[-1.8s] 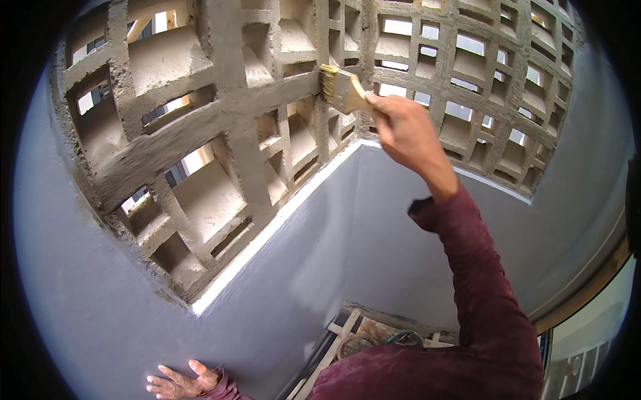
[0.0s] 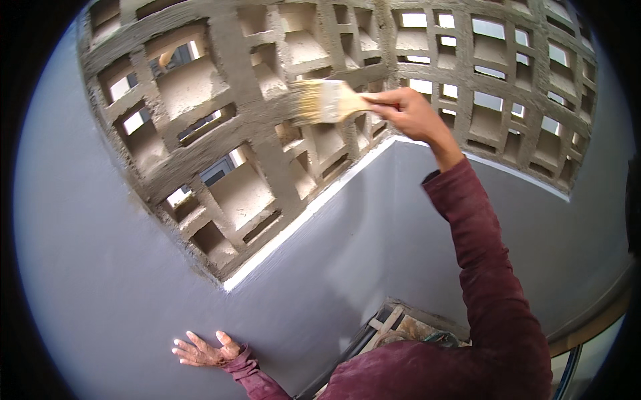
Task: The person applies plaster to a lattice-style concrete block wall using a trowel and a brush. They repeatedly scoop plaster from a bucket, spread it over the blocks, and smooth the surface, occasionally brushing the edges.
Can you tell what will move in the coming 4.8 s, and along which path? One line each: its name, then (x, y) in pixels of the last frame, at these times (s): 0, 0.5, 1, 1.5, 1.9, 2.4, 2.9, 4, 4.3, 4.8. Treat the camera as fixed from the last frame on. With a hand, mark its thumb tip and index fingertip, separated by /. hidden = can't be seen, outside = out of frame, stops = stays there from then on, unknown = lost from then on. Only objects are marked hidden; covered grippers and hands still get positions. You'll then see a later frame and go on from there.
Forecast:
wooden-handled paintbrush: (343, 102) (333, 88) (333, 97) (356, 93) (375, 85) (376, 90) (391, 92) (388, 83) (414, 84) (384, 89)
left hand: (217, 330)/(185, 330) (215, 329)/(182, 331) (204, 335)/(169, 332) (150, 240)/(97, 209) (158, 229)/(96, 203) (157, 236)/(98, 207) (157, 230)/(96, 207) (146, 229)/(95, 212) stops
right hand: (374, 108)/(365, 96) (368, 94)/(358, 81) (363, 107)/(355, 97) (379, 108)/(371, 98) (394, 98)/(389, 88) (397, 103)/(392, 96) (402, 110)/(398, 100) (406, 103)/(400, 93) (420, 106)/(421, 93) (396, 126)/(396, 102)

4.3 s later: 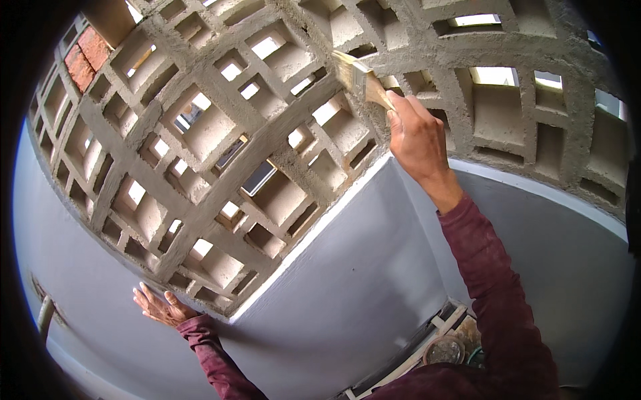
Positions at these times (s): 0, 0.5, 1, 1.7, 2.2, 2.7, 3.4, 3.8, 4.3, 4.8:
wooden-handled paintbrush: (371, 88) (325, 118) (331, 105) (220, 234) (191, 285) (180, 259) (204, 227) (211, 240) (348, 111) (343, 96)
left hand: (168, 291)/(141, 284) (168, 295)/(141, 287) (168, 295)/(142, 283) (165, 320)/(144, 296) (163, 338)/(142, 312) (165, 325)/(147, 298) (183, 295)/(158, 279) (198, 288)/(168, 271) (192, 298)/(160, 275) (188, 296)/(156, 277)
right hand: (392, 116)/(386, 97) (357, 159)/(348, 128) (346, 160)/(337, 126) (266, 265)/(250, 232) (238, 313)/(206, 285) (201, 275)/(194, 252) (228, 228)/(218, 213) (241, 237)/(235, 220) (364, 129)/(357, 113) (366, 113)/(357, 100)

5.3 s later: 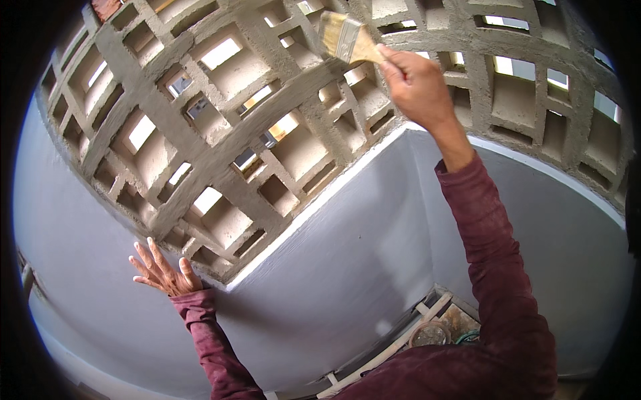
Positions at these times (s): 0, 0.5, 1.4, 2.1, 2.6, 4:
wooden-handled paintbrush: (359, 44) (389, 46) (326, 104) (465, 270) (482, 358) (472, 335)
right hand: (377, 69)/(371, 53) (408, 69)/(405, 52) (350, 130)/(341, 105) (470, 299)/(473, 284) (485, 366)/(488, 362) (457, 374)/(460, 377)

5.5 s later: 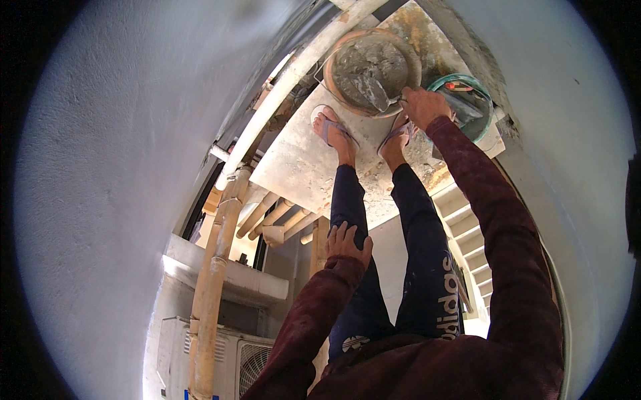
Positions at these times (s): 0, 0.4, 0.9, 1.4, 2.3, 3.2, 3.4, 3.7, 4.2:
pointed metal trowel: (382, 97) (375, 99) (378, 104) (523, 169) hidden hidden hidden hidden hidden
left hand: (367, 242)/(354, 226) (367, 241)/(352, 226) (359, 240)/(345, 224) (330, 203)/(309, 179) unknown
right hand: (403, 104)/(411, 97) (399, 107)/(405, 101) (397, 124)/(402, 115) (528, 214)/(544, 188) unknown

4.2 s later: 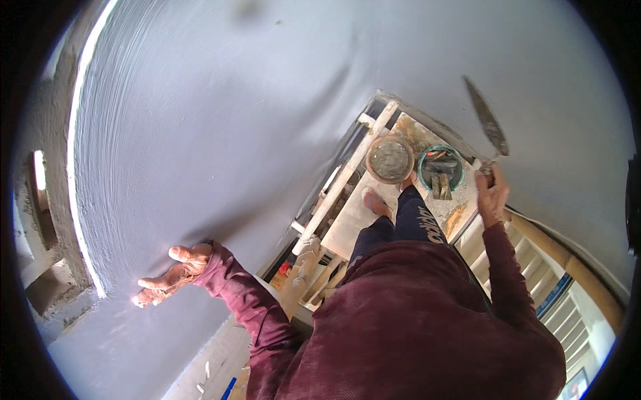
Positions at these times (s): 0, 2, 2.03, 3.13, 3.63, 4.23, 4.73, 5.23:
pointed metal trowel: (493, 135) (452, 89) (449, 98) (485, 139) (477, 146) (453, 186) (392, 170) (385, 172)
left hand: (169, 243)/(134, 280) (283, 126)/(222, 71) (287, 94)/(241, 22) (363, 105)/(379, 51) (400, 84)/(440, 40) (365, 228)/(355, 213) (387, 266)/(383, 262) (390, 262)/(385, 259)
right hand: (477, 171)/(481, 168) (436, 128)/(437, 124) (436, 137)/(437, 134) (480, 171)/(478, 174) (474, 178)/(473, 182) (454, 196)/(456, 189) (409, 175)/(407, 169) (401, 171)/(396, 165)

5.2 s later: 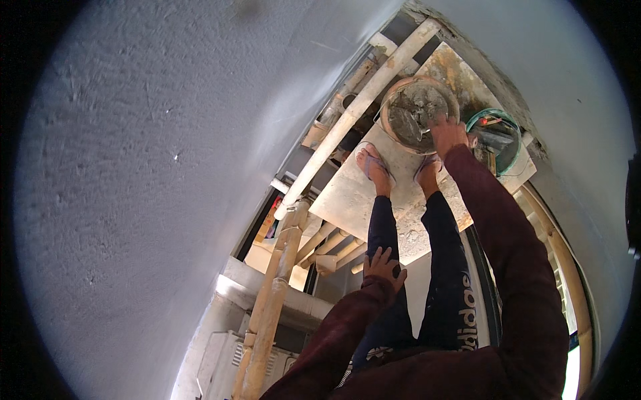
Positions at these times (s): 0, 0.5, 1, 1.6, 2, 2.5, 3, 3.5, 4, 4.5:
pointed metal trowel: (414, 130) (423, 129) (413, 127) (408, 135) (404, 143) (466, 182) hidden hidden hidden hidden
left hand: (405, 273)/(397, 262) (401, 274)/(394, 268) (402, 274)/(393, 268) (393, 275)/(386, 269) (382, 279)/(378, 270) (374, 246)/(371, 242) outside unknown
right hand: (441, 136)/(433, 122) (445, 148)/(437, 129) (433, 146)/(427, 131) (420, 163)/(422, 150) (417, 169)/(418, 161) (474, 209)/(482, 204) unknown

